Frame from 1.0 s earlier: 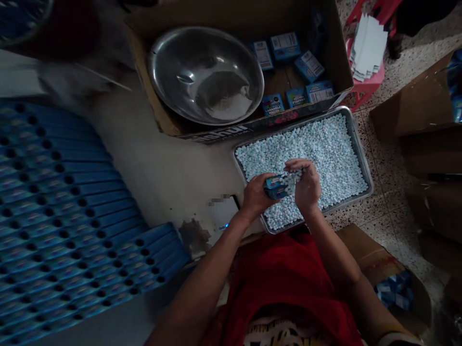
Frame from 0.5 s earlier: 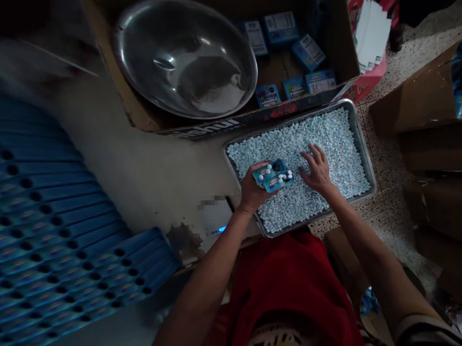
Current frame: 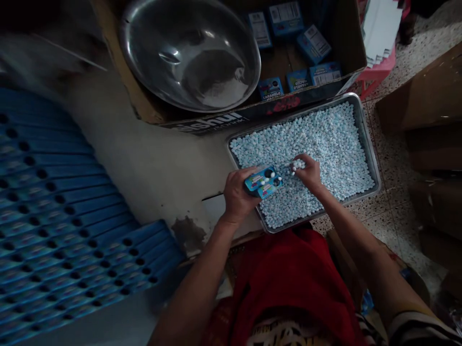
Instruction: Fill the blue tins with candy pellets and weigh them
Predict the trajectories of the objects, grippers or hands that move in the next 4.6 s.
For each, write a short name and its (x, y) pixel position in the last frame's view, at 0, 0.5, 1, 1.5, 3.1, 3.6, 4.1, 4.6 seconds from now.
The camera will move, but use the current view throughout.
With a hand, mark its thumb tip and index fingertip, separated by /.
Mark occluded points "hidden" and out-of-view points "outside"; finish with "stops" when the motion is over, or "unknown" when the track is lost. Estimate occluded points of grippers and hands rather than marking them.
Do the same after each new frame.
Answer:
pair of blue candy tins: (263, 183) (281, 185) (278, 176) (271, 179) (179, 167) stops
blue candy tin: (298, 80) (298, 80) (298, 80) (298, 80) (298, 80) (282, 48) outside (280, 111)
blue candy tin: (326, 75) (326, 75) (326, 75) (326, 75) (326, 75) (326, 58) (328, 31) (355, 111)
left hand: (267, 190)/(256, 173) (288, 198)/(277, 177) (281, 187)/(273, 170) (279, 195)/(259, 173) (171, 160)/(108, 133) (302, 104)/(300, 85) (273, 30)/(255, 3) (268, 113)/(264, 109)
right hand: (286, 166)/(292, 165) (306, 153)/(295, 170) (315, 161)/(307, 163) (311, 179)/(312, 171) (318, 175)/(317, 170) (321, 80)/(314, 66) (325, 71)/(334, 5) (351, 122)/(354, 93)

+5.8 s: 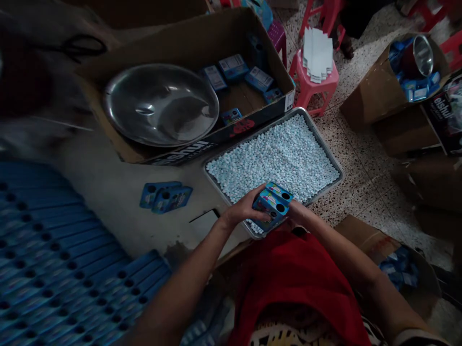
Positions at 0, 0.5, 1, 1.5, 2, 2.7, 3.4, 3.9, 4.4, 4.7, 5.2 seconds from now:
blue candy tin: (270, 208) (259, 217) (209, 227) (259, 209) (250, 195) (267, 184) (265, 186) (252, 183) (246, 189) (248, 190) (254, 192)
blue candy tin: (279, 195) (259, 207) (205, 214) (257, 201) (247, 185) (264, 172) (262, 177) (247, 173) (242, 180) (245, 181) (251, 182)
left hand: (270, 219)/(274, 193) (265, 231)/(254, 210) (221, 233)/(203, 217) (268, 214)/(255, 196) (257, 201)/(248, 186) (273, 192)/(259, 171) (271, 191)/(258, 173) (262, 187)/(243, 172) (253, 194)/(236, 179) (257, 196)/(242, 179) (260, 195)/(244, 179)
right hand: (272, 200)/(271, 199) (262, 223)/(261, 203) (216, 179)/(207, 177) (261, 182)/(262, 180) (300, 167)/(298, 158) (298, 158)/(288, 160) (290, 156)/(274, 161) (279, 185)/(275, 177) (270, 167)/(272, 164) (268, 163)/(257, 172) (267, 162)/(264, 159)

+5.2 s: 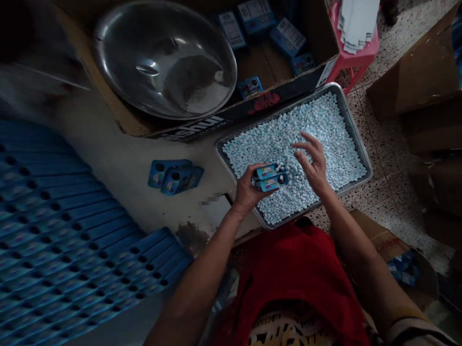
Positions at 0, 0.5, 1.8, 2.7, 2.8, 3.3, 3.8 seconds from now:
blue candy tin: (272, 183) (262, 180) (253, 185) (261, 177) (264, 181) (258, 192) (265, 194)
blue candy tin: (269, 171) (257, 170) (247, 174) (257, 166) (260, 169) (254, 182) (260, 184)
left hand: (277, 186)/(262, 166) (264, 187)/(248, 169) (262, 191)/(241, 171) (272, 183)/(252, 165) (271, 186)/(251, 166) (266, 194)/(250, 176) (271, 196)/(257, 178)
right hand: (296, 151)/(289, 147) (276, 144)/(278, 148) (280, 164)/(282, 158) (299, 169)/(292, 162) (301, 173)/(310, 159) (279, 155)/(287, 160) (275, 162)/(268, 178)

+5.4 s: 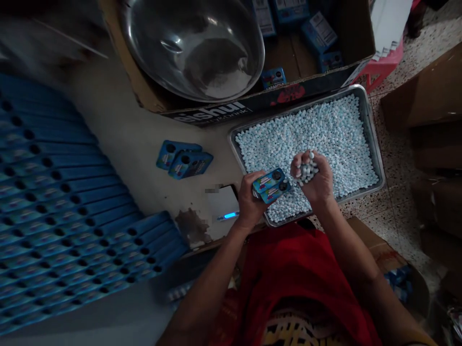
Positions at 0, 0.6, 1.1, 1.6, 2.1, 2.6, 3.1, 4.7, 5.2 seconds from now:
blue candy tin: (274, 191) (264, 186) (255, 183) (265, 185) (266, 186) (268, 184) (269, 175) (136, 158) (136, 158)
blue candy tin: (268, 180) (258, 170) (249, 169) (260, 172) (261, 175) (261, 171) (260, 163) (111, 151) (111, 151)
blue candy tin: (274, 79) (274, 79) (274, 79) (274, 79) (274, 79) (274, 79) (274, 79) (274, 79) (278, 21)
blue candy tin: (330, 62) (330, 62) (330, 62) (330, 62) (330, 62) (330, 62) (330, 62) (330, 62) (329, 84)
left hand: (280, 195)/(262, 176) (278, 187)/(255, 164) (269, 190)/(247, 164) (274, 190)/(258, 167) (273, 191)/(261, 170) (277, 195)/(259, 167) (278, 183)/(258, 159) (238, 67)/(237, 51) (285, 63)/(285, 12)
right hand: (307, 150)/(302, 165) (327, 153)/(326, 162) (310, 171)/(306, 170) (276, 186)/(258, 178) (277, 180)/(257, 174) (309, 161)/(313, 159) (296, 165)/(296, 163) (289, 160)/(288, 153) (321, 78)/(324, 70)

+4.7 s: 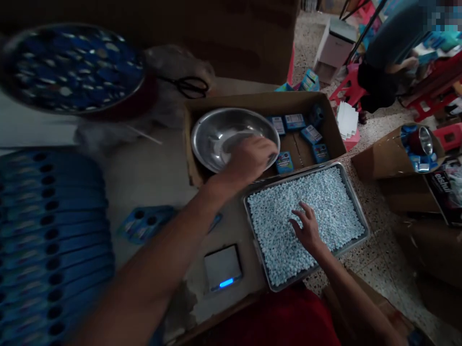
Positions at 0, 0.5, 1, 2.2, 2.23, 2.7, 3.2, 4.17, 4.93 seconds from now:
blue candy tin: (284, 163) (289, 135) (241, 165) hidden hidden (301, 264) (295, 303) (279, 256) (264, 255)
blue candy tin: (320, 153) (318, 159) hidden (302, 258) (302, 257) (300, 248) (311, 284) (276, 240) (262, 242)
left hand: (269, 164)/(270, 157) (292, 152)/(293, 131) (233, 155)/(243, 152) unknown
right hand: (294, 217)/(292, 211) (312, 156)/(313, 151) (307, 157)/(309, 143) (306, 282)/(293, 257) (304, 284)/(291, 256) (313, 266)/(295, 232) (288, 269)/(282, 265) (269, 273)/(277, 239) (295, 231)/(292, 226)

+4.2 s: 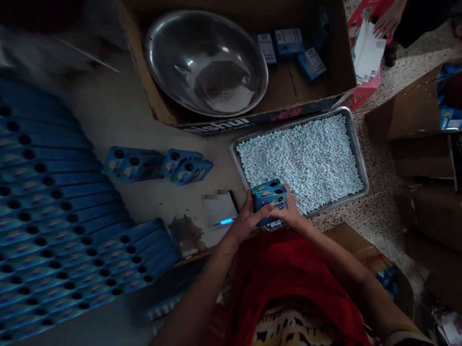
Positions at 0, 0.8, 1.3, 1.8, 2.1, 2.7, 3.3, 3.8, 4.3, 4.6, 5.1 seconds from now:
blue candy tin: (271, 203) (258, 201) (277, 191) (295, 182) (282, 187) (280, 185) (281, 184) (275, 178) (269, 179) (269, 183) (272, 180)
blue candy tin: (266, 188) (253, 189) (271, 179) (289, 170) (282, 178) (278, 175) (278, 175) (268, 170) (263, 170) (265, 174) (268, 170)
left hand: (275, 201)/(266, 191) (259, 199)/(254, 190) unknown
right hand: (259, 216)/(270, 189) (288, 182)/(286, 178) (312, 177)/(311, 165) unknown

